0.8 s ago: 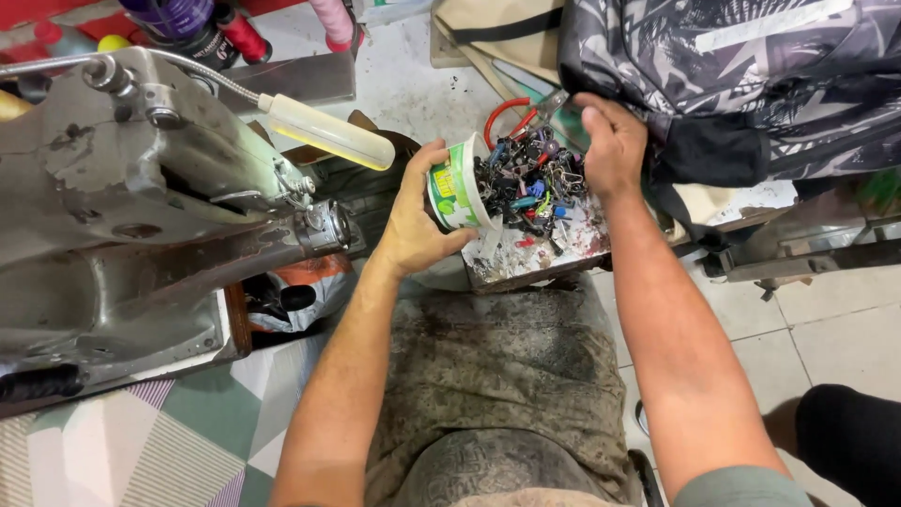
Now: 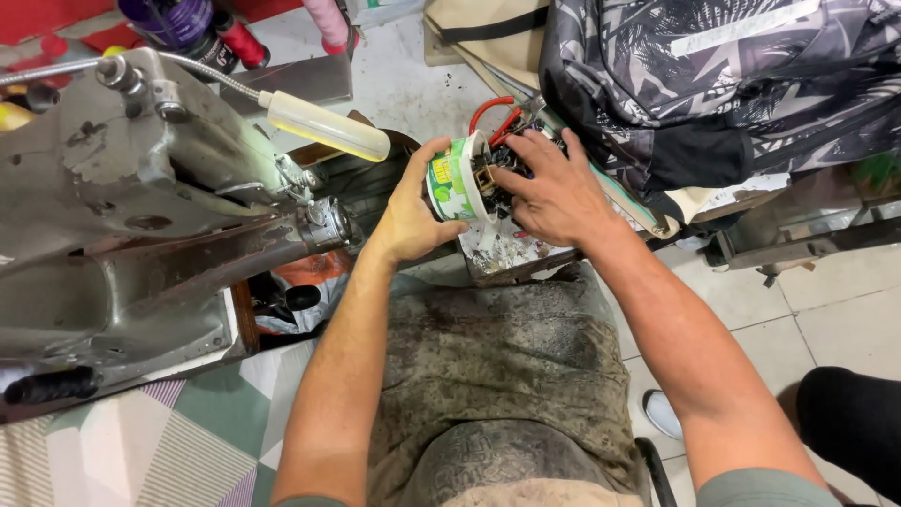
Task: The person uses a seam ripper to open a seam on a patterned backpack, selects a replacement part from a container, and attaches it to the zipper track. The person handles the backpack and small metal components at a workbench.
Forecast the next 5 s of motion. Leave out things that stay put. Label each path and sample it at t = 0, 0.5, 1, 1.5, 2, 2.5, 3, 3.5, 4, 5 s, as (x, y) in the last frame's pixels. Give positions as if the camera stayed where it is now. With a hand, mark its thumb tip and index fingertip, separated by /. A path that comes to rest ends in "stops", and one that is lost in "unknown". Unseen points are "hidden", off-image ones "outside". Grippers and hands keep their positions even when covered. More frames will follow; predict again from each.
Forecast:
white plastic tub with green label: (458, 183) (472, 180) (477, 178) (454, 169) (450, 143) (431, 103) (433, 93) stops
grey and black patterned backpack: (718, 82) (718, 82) (718, 82) (718, 82) (718, 82) (718, 82) (718, 82) (773, 54) (756, 111) (758, 88)
pile of assorted zipper sliders: (512, 169) (549, 156) (552, 151) (523, 177) (539, 185) stops
left hand: (466, 228)/(446, 138) (474, 230)/(468, 140) (475, 226)/(471, 136) (462, 218)/(440, 133) (480, 180)/(416, 134) (464, 144)/(379, 108) (542, 239)/(541, 209) (549, 242)/(530, 183) (549, 229)/(520, 176) (619, 158)/(625, 160)
right hand: (518, 200)/(495, 177) (498, 202)/(482, 197) (501, 192)/(485, 193) (522, 189)/(513, 182) (558, 167)/(555, 146) (599, 200)/(600, 181) (616, 167)/(661, 127) (763, 91)/(765, 71) (657, 186)/(686, 171) (757, 140)/(786, 133)

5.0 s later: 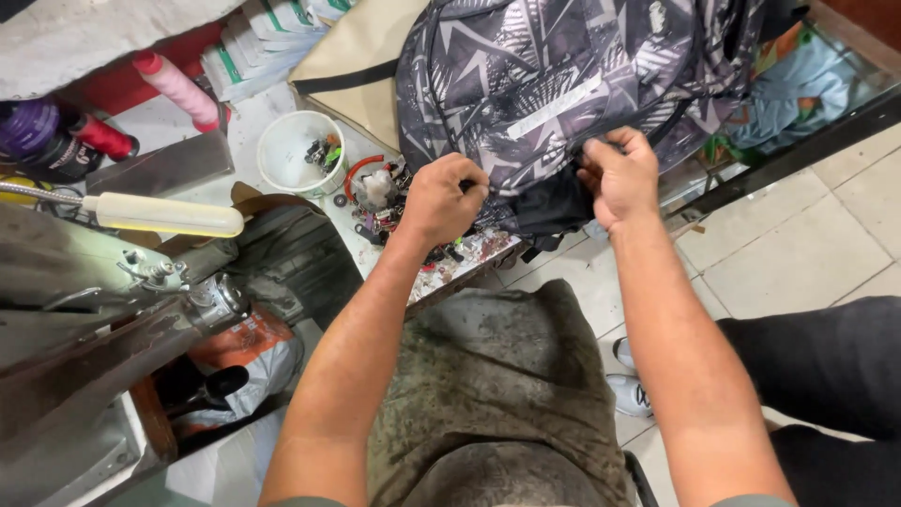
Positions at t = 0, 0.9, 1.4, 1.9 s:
grey and black patterned backpack: (570, 106) (565, 118) (596, 117) (715, 392)
left hand: (481, 183)/(487, 184) (527, 139)/(518, 110) (459, 96)/(445, 58) (571, 478)/(547, 380)
right hand: (590, 145)/(610, 135) (593, 122)/(604, 131) (636, 136)/(644, 132) (832, 329)/(816, 310)

